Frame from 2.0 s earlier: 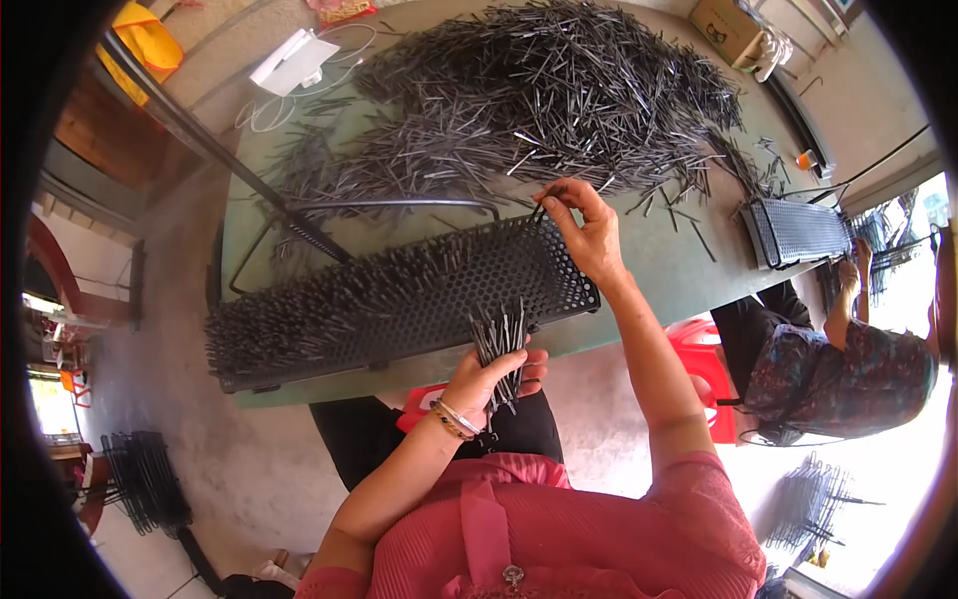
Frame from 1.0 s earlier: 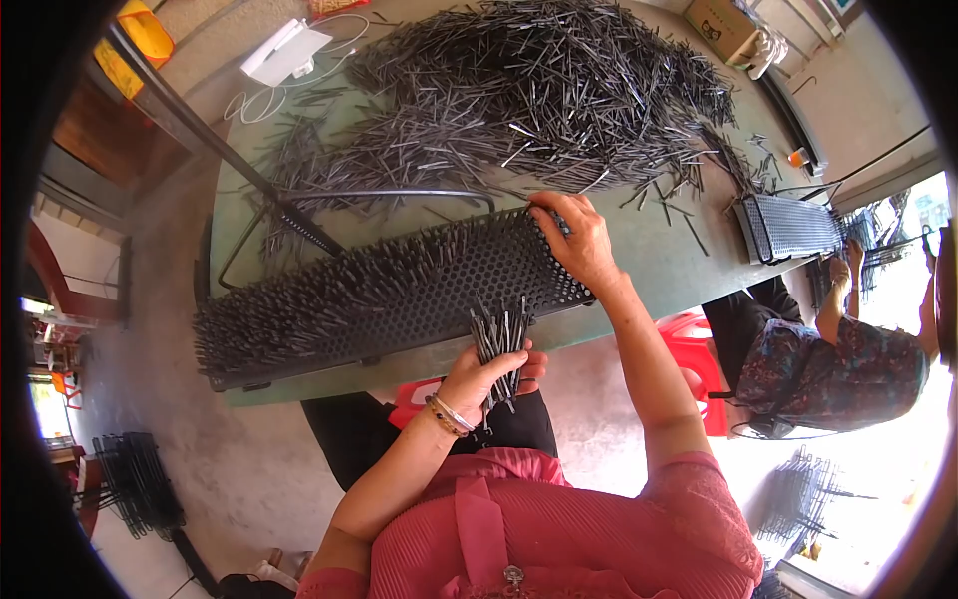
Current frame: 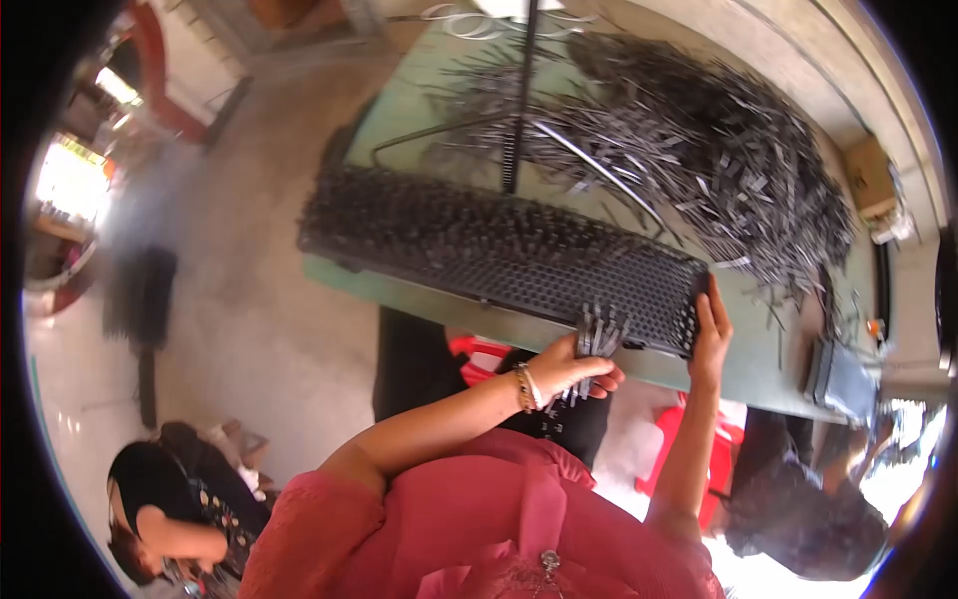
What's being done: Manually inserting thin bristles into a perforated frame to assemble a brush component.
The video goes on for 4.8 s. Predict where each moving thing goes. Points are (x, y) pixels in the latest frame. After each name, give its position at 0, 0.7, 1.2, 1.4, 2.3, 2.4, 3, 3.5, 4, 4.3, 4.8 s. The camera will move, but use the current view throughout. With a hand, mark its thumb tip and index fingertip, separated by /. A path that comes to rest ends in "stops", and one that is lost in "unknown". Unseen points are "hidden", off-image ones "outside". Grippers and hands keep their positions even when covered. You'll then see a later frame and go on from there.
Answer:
bundle of thin black bristles: (597, 341) (579, 335) (604, 348) (616, 340) (606, 341) (605, 342) (605, 340) (603, 343) (611, 349) (601, 343) (589, 338)
small pinch of black bristles: hidden hidden (640, 336) (690, 303) (694, 251) (693, 253) (689, 254) (681, 255) hidden hidden hidden
small pinch of black bristles: hidden hidden hidden hidden hidden hidden hidden hidden hidden (655, 293) (648, 234)
left hand: (609, 363)/(617, 350) (593, 355)/(604, 348) (613, 372)/(618, 366) (630, 363)/(634, 359) (620, 361)/(624, 365) (617, 361)/(621, 363) (614, 357)/(617, 363) (615, 363)/(616, 367) (621, 374)/(628, 371) (613, 365)/(620, 364) (606, 356)/(613, 356)
right hand: (703, 298)/(709, 279) (630, 315)/(618, 311) (667, 315)/(652, 316) (728, 291)/(713, 284) (713, 247)/(714, 239) (712, 247)/(711, 239) (702, 251)/(703, 242) (689, 260)/(692, 253) (636, 308)/(626, 309) (687, 265)/(684, 251) (662, 231)/(671, 218)

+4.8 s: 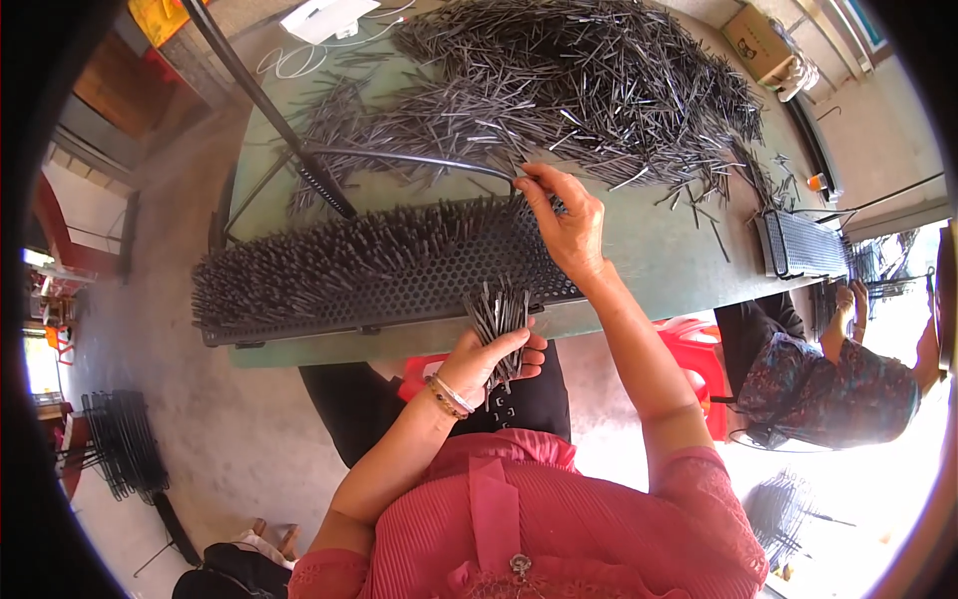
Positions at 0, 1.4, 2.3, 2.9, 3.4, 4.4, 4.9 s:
small pinch of black bristles: hidden (531, 301) (531, 196) (526, 199) hidden hidden hidden
left hand: (522, 333)/(533, 328) (515, 315)/(525, 309) (518, 339)/(525, 329) (516, 340)/(524, 335) (518, 329)/(526, 318) (521, 331)/(531, 326) (517, 346)/(527, 324)
right hand: (528, 186)/(532, 168) (545, 266)/(538, 270) (546, 191)/(545, 177) (541, 207)/(535, 186) (528, 276)/(526, 271) (566, 185)/(566, 173) (556, 190)/(559, 174)

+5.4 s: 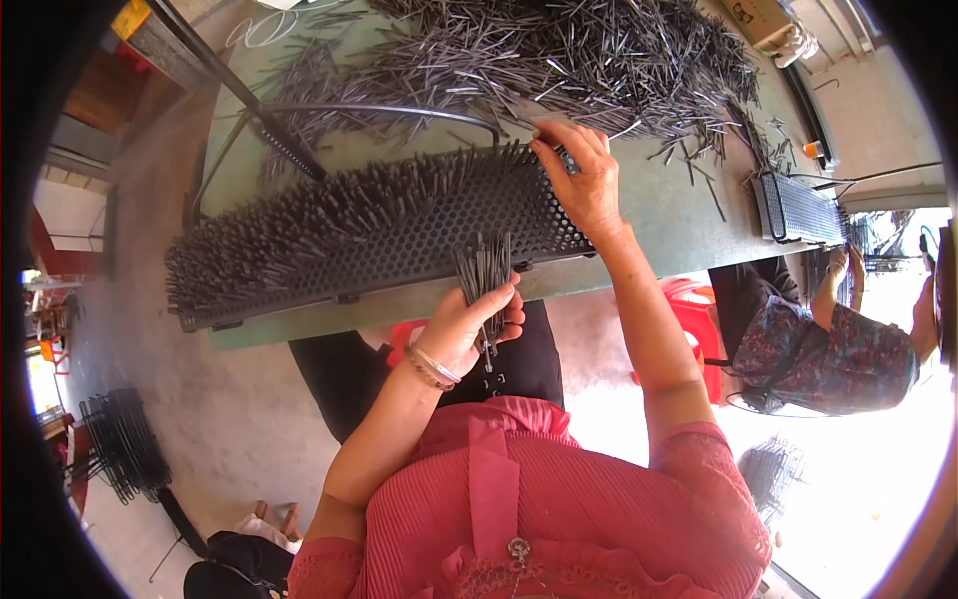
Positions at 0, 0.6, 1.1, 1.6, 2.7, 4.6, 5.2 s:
bundle of thin black bristles: (486, 282) (491, 278) (492, 267) (497, 268) (504, 279) (502, 287) (505, 290)
small pinch of black bristles: hidden hidden (536, 239) (575, 159) (564, 143) (558, 143) (573, 143)
left hand: (506, 291)/(515, 281) (513, 279)/(528, 275) (531, 267)/(536, 261) (528, 273)/(530, 268) (530, 292)/(536, 283) (526, 297)/(532, 288) (528, 301)/(533, 292)
right hand: (540, 146)/(541, 124) (522, 243)/(518, 248) (548, 226)/(540, 227) (601, 136)/(595, 133) (571, 134)/(581, 118) (564, 144)/(573, 123) (577, 143)/(585, 121)

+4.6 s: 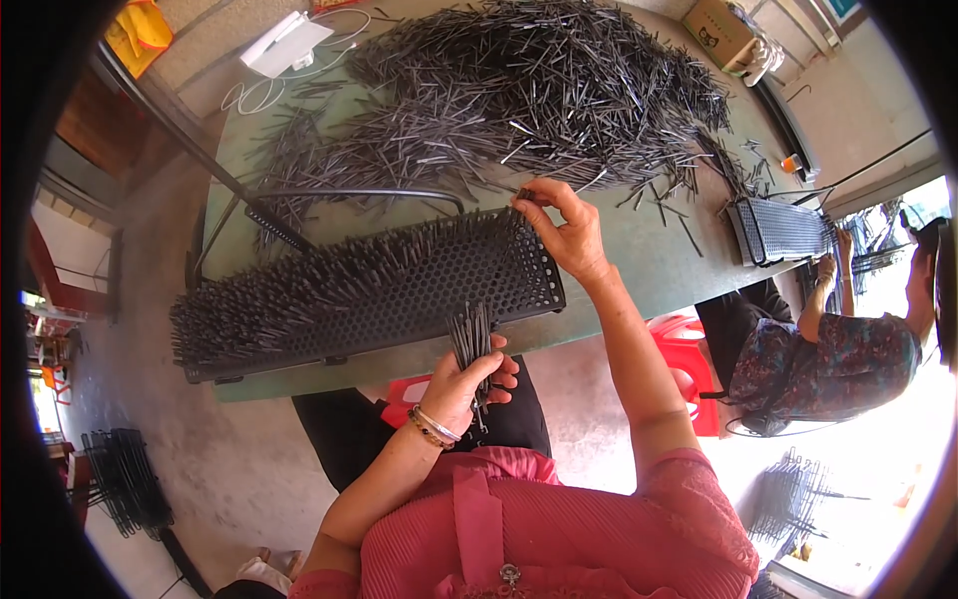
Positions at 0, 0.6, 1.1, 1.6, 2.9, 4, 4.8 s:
small pinch of black bristles: (516, 207) (531, 204) (526, 207) (524, 207) (521, 211) (529, 211) (543, 207)
right hand: (523, 206)/(529, 186) (535, 204)/(541, 182) (538, 206)/(542, 185) (531, 206)/(529, 185) (529, 209)/(532, 194) (535, 206)/(543, 195) (560, 192)/(565, 182)

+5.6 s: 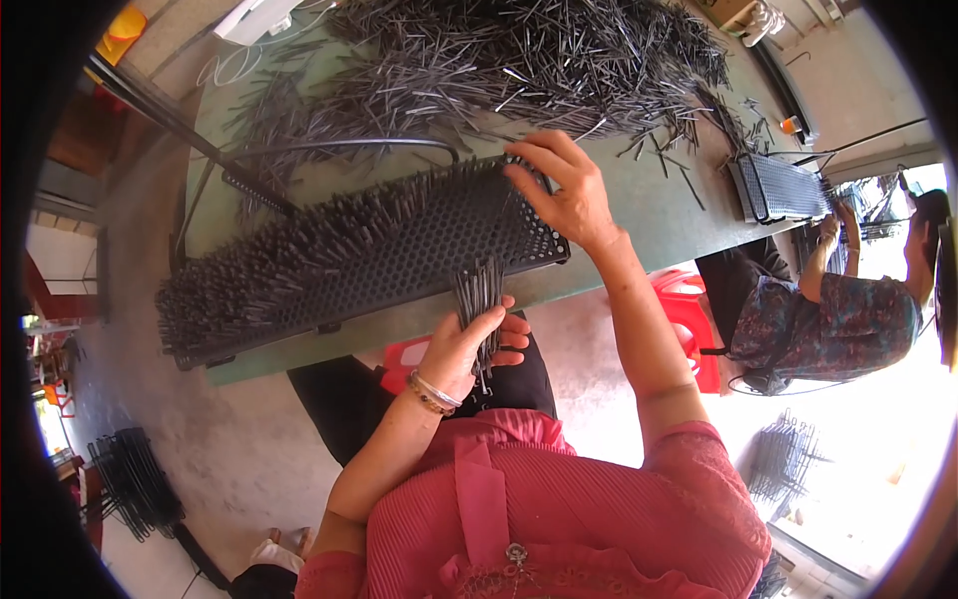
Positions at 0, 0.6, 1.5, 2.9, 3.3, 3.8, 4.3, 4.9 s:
bundle of thin black bristles: (481, 304) (482, 306) (459, 295) (460, 301) (465, 306) (465, 306) (462, 300) (450, 299)
left hand: (499, 306)/(510, 304) (498, 309)/(512, 306) (477, 299)/(489, 293) (478, 305)/(488, 299) (486, 311)/(495, 305) (484, 311)/(496, 307) (483, 309)/(493, 305) (467, 305)/(477, 310)
right hand: (520, 169)/(521, 148) (504, 182)/(500, 165) (515, 182)/(525, 170) (516, 193)/(526, 190) (520, 172)/(530, 167) (525, 168)/(531, 168) (518, 178)/(526, 173) (518, 175)/(527, 175)

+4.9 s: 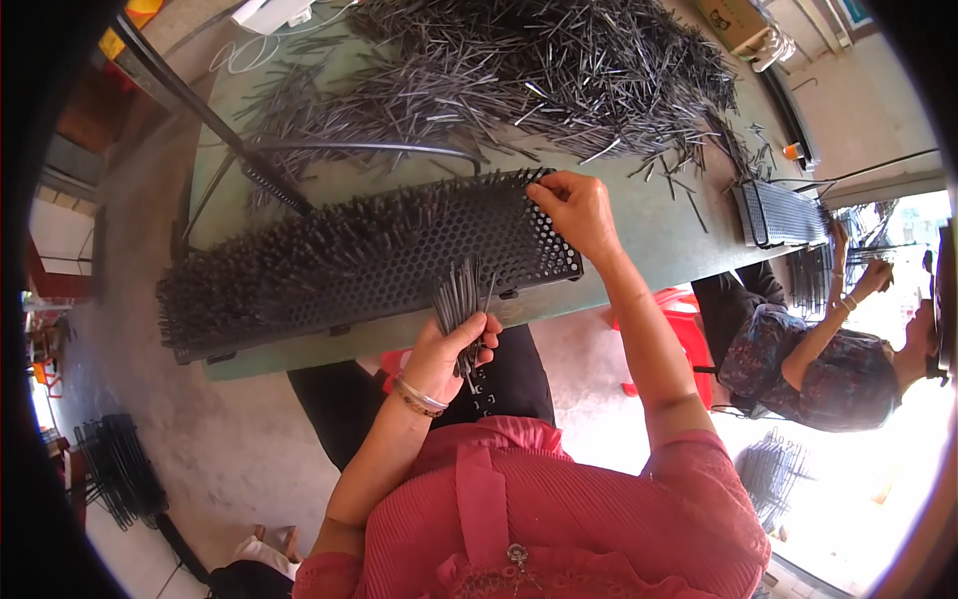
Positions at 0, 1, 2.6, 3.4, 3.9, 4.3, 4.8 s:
small pinch of black bristles: hidden hidden hidden hidden (485, 316) (541, 264) (546, 174)
left hand: (480, 315)/(488, 320) (480, 325)/(488, 326) (496, 328)/(505, 319) (486, 321)/(496, 310) (477, 331)/(488, 319) (490, 329)/(500, 317) (497, 324)/(505, 317)
right hand: (534, 190)/(542, 190) (540, 181)/(543, 187) (532, 184)/(542, 176) (535, 203)/(541, 195) (484, 287)/(484, 295) (569, 215)/(562, 201) (556, 161)/(562, 144)

